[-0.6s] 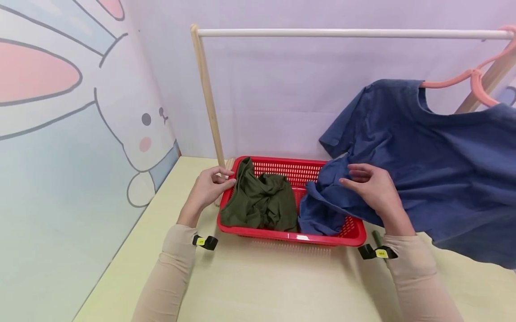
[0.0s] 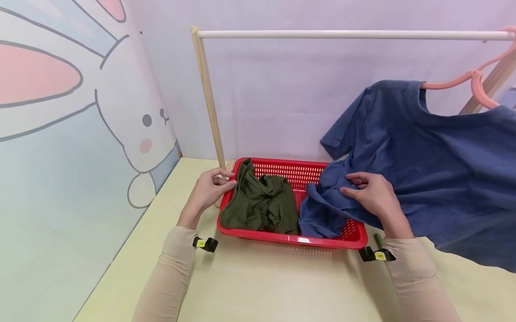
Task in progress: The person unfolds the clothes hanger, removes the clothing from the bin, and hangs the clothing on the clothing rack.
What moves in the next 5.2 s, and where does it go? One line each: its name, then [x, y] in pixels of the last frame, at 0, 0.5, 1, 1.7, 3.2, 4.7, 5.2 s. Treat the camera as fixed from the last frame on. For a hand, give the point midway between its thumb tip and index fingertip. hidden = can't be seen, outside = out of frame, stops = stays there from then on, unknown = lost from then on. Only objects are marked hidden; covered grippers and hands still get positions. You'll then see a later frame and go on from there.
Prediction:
blue T-shirt: [425, 172] [425, 172] [429, 170] [428, 148] [412, 153] [431, 171] [431, 172]
right hand: [348, 185] [349, 187] [363, 174] [419, 157] [418, 153] [352, 187] [355, 189]

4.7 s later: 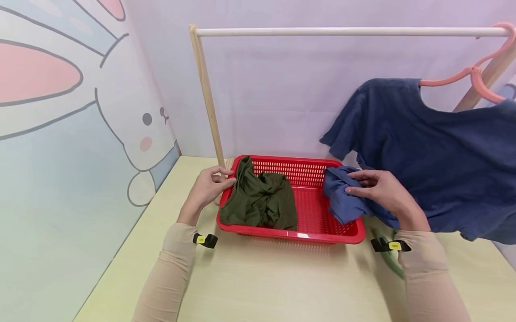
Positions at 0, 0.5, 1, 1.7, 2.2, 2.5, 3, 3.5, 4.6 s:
blue T-shirt: [427, 167] [428, 168] [429, 165] [427, 146] [418, 162] stops
right hand: [350, 184] [353, 185] [365, 175] [415, 159] [419, 156] [418, 155] [418, 154] [435, 151] [433, 203]

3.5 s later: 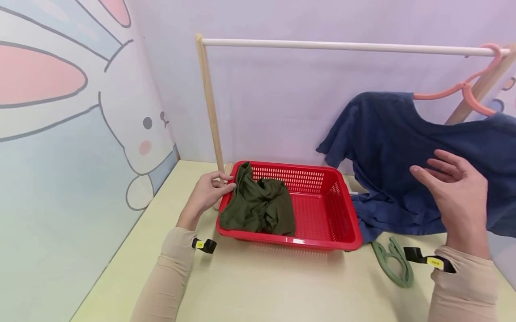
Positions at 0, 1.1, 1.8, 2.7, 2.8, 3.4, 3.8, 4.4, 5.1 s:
green folding hanger: [393, 263] [393, 263] [393, 263] [393, 263] [393, 263] [393, 263] [391, 262] [393, 256] [410, 245]
right hand: [429, 160] [426, 210] [416, 231] [407, 237] [407, 238] [398, 244] [395, 251] [401, 252] [412, 235]

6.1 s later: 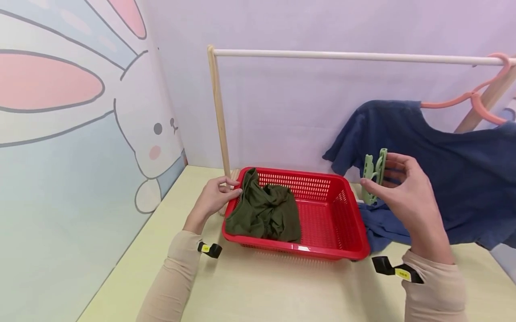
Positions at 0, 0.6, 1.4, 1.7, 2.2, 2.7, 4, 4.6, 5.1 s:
green folding hanger: [373, 177] [366, 179] [362, 179] [358, 178] [339, 179] [331, 179] [299, 198] stops
left hand: [239, 190] [239, 190] [236, 186] [240, 176] [278, 170] [297, 177] [297, 181] [292, 176] [281, 169]
right hand: [379, 168] [371, 171] [367, 170] [363, 170] [343, 174] [329, 177] [318, 185] [324, 188] [330, 185]

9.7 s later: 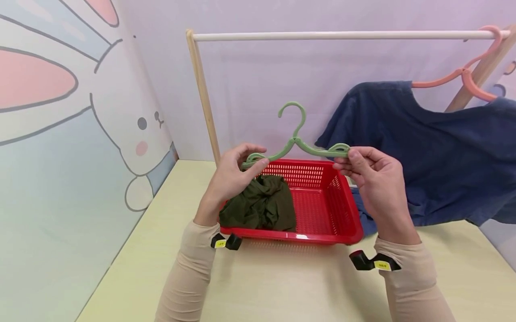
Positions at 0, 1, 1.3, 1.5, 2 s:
green folding hanger: [294, 140] [296, 152] stops
left hand: [267, 158] [270, 168] stops
right hand: [350, 152] [336, 164] [334, 167] [337, 166] [341, 161]

